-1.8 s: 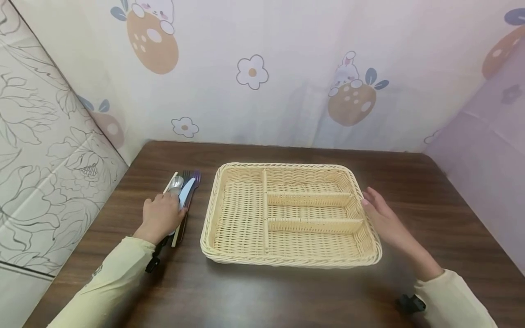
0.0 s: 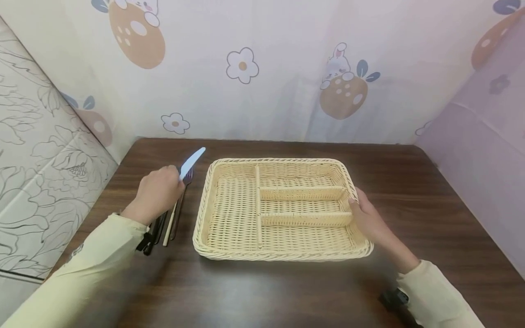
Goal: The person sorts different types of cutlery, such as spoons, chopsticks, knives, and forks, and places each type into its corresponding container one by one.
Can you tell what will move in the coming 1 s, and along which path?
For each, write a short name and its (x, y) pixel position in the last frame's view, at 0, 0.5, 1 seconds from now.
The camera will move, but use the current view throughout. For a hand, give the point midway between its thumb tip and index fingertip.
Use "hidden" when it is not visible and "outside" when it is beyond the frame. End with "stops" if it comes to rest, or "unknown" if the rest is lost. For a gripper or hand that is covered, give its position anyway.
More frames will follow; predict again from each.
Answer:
light blue plastic knife: (180, 177) (225, 148) (277, 147)
left hand: (181, 185) (225, 155) (273, 152)

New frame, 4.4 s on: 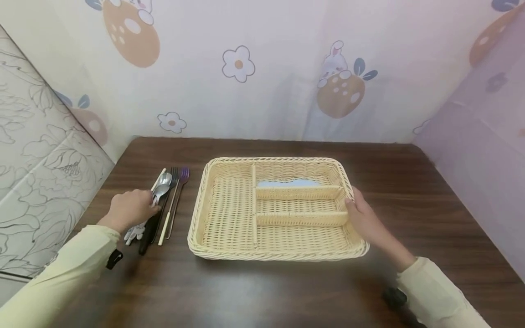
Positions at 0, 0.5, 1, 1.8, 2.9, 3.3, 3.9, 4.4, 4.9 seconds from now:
black-handled metal spoon: (154, 210) (155, 208) (154, 208) (158, 184) (269, 197) (298, 204) (306, 222) (304, 239) (304, 241)
left hand: (159, 211) (158, 210) (157, 208) (161, 188) (278, 198) (304, 207) (322, 223) (326, 240) (324, 241)

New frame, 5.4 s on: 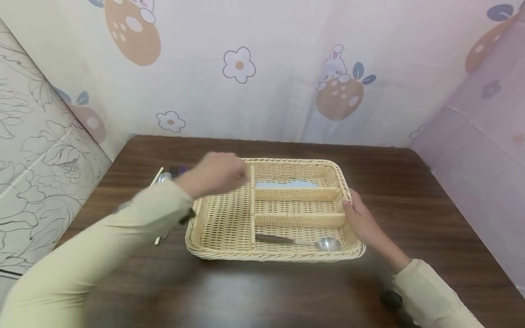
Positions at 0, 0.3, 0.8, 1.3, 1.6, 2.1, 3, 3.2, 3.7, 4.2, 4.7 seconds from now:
spoon with pink bunny handle: (150, 204) (150, 204) (146, 205) (147, 203) (148, 193) (201, 183) (310, 223) (308, 225) (298, 227) stops
left hand: (247, 183) (172, 182) (158, 207) (154, 208) (153, 196) (207, 190) (313, 228) (311, 230) (306, 231) (318, 233) (321, 239)

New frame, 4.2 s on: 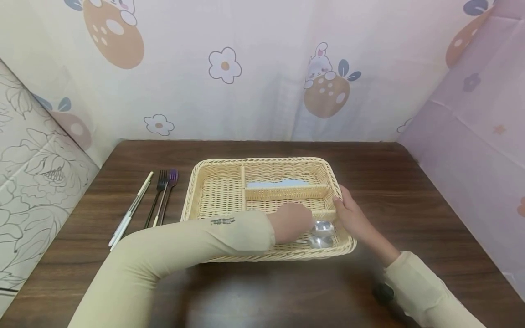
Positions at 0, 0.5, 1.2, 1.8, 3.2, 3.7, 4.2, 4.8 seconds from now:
cream wooden chopstick: (135, 200) (135, 200) (135, 200) (135, 200) (133, 201) (143, 180) (199, 176) (255, 183)
left hand: (310, 230) (313, 236) (232, 191) (135, 190) (137, 202) (148, 183) (205, 178) (262, 183)

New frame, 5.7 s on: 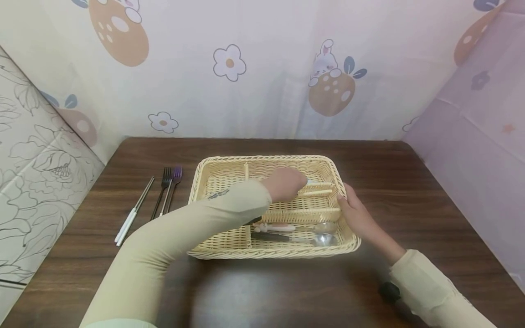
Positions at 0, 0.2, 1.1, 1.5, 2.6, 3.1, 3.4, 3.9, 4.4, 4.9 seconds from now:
cream wooden chopstick: (291, 190) (291, 197) (293, 205) stops
white-handled metal chopstick: (134, 210) (134, 210) (134, 210) (134, 210) (134, 210) (133, 208) (130, 206) (136, 192) (168, 180) (190, 171)
left hand: (301, 190) (304, 195) (309, 202) (306, 201) (139, 203) (142, 206) (139, 205) (140, 190) (178, 179) (201, 175)

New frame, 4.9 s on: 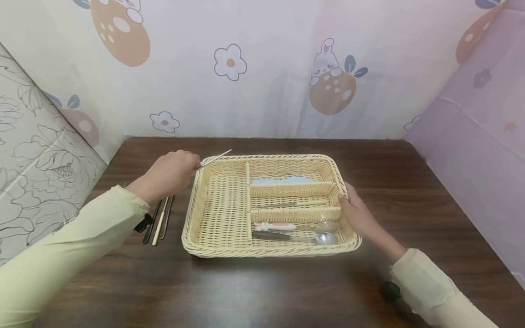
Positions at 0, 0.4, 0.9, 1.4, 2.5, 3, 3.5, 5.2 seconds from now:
white-handled metal chopstick: (192, 170) (209, 173) (231, 174) (259, 179) (289, 194) (292, 202) hidden (292, 207)
left hand: (202, 174) (221, 173) (248, 175) (273, 181) (305, 194) stops

